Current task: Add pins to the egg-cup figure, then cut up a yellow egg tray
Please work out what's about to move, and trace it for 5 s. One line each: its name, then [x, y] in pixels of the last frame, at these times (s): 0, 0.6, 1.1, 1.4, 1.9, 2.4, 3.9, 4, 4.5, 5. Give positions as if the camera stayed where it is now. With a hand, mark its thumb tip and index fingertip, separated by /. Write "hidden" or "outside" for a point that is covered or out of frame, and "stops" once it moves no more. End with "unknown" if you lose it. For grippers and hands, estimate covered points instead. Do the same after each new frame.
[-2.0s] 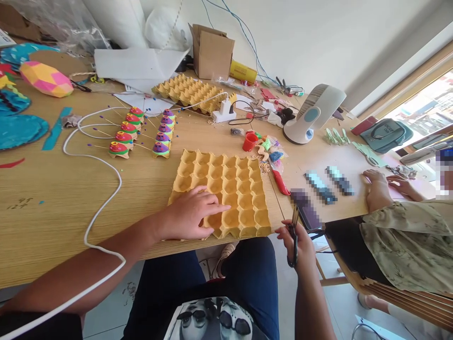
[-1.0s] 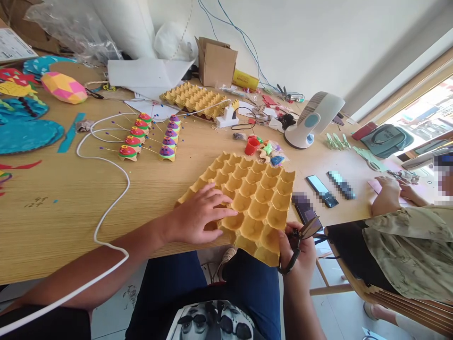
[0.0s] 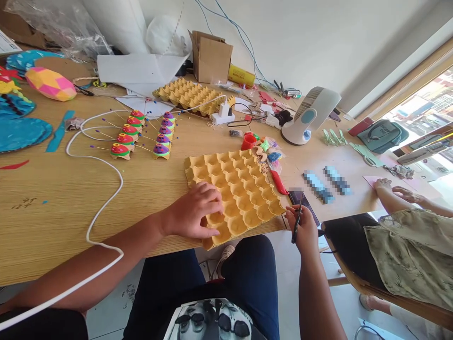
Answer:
black-handled scissors: [297, 218] [306, 229] [263, 260] [253, 265] [276, 244] [271, 233] [234, 264] [234, 264] [233, 259] [231, 256]
left hand: [218, 229]/[219, 214] [216, 215]/[221, 213] [206, 191]/[207, 186] [217, 206]/[211, 182] [216, 213]/[222, 197] [208, 204]/[220, 189] [201, 195]/[205, 202] stops
right hand: [286, 210]/[292, 207] [289, 220]/[295, 215] [251, 253]/[254, 243] [237, 265]/[240, 250] [262, 239]/[266, 232] [258, 231]/[262, 222] [229, 262]/[230, 256] [229, 263]/[230, 257] [226, 258]/[228, 252] [224, 257]/[227, 254]

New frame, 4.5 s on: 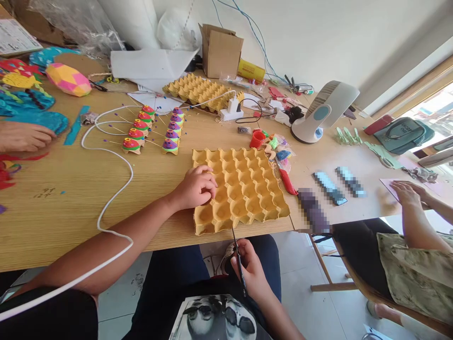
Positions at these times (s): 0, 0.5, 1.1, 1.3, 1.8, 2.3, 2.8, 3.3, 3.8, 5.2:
black-handled scissors: [238, 258] [236, 253] [235, 251] [235, 250] [235, 251] [234, 249] [235, 250] [235, 251] [236, 250] [252, 260]
right hand: [231, 257]/[233, 250] [229, 255]/[232, 252] [227, 251]/[230, 257] [227, 251]/[233, 258] [227, 249]/[234, 256] [227, 248]/[233, 257] [227, 248]/[232, 257] [229, 252]/[233, 259] [228, 248]/[232, 258] [250, 268]/[249, 266]

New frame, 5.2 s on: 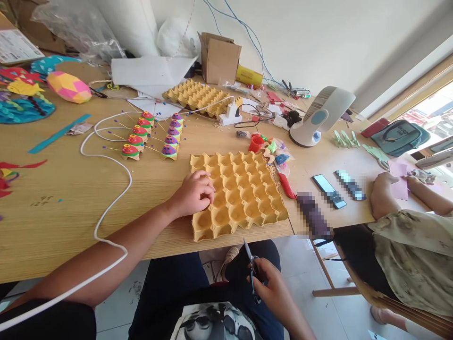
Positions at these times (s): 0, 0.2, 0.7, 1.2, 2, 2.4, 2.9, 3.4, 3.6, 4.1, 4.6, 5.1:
yellow egg tray: [236, 193] [233, 191] [230, 191] [229, 191] [229, 190] [226, 190] [228, 190] [230, 192] stops
black-handled scissors: [252, 267] [288, 248] [283, 198] [280, 192] stops
red utility knife: [285, 184] [285, 184] [285, 184] [283, 180] [288, 172] [261, 193] [260, 199] [233, 180] [220, 165] [211, 160] stops
left hand: [207, 197]/[210, 204] [205, 195]/[208, 202] [201, 194]/[202, 200] [202, 194]/[203, 200] [200, 190]/[211, 189] [201, 174]/[204, 167] [197, 175]/[201, 167] [202, 181]/[203, 173] [202, 182]/[204, 174] [203, 183]/[204, 174] [201, 183]/[204, 173] [196, 182]/[194, 168]
right hand: [250, 275]/[249, 272] [285, 256]/[283, 247] [282, 201]/[286, 203] [285, 190]/[286, 193] [294, 176]/[294, 170] [269, 204]/[266, 192] [267, 210]/[263, 197] [242, 192]/[237, 179] [228, 175]/[223, 162] [219, 176]/[219, 161] [218, 177]/[219, 161] [220, 180]/[219, 161]

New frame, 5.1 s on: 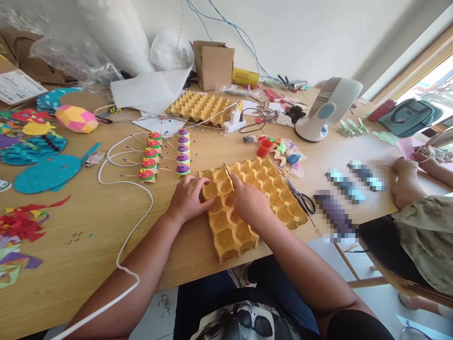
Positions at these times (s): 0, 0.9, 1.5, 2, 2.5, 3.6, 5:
left hand: [214, 198]/[210, 184] [210, 187]/[207, 185] stops

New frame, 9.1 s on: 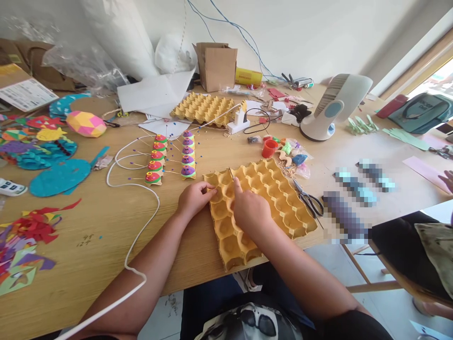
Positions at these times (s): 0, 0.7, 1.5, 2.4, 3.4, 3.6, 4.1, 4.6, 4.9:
right hand: [240, 200]/[236, 177] [239, 196]/[234, 172] [240, 198]/[235, 172] [239, 193]/[234, 169] [238, 191]/[234, 169] [239, 193]/[235, 173] [241, 190]/[235, 171] [239, 184]/[234, 171] [240, 190]/[234, 171]

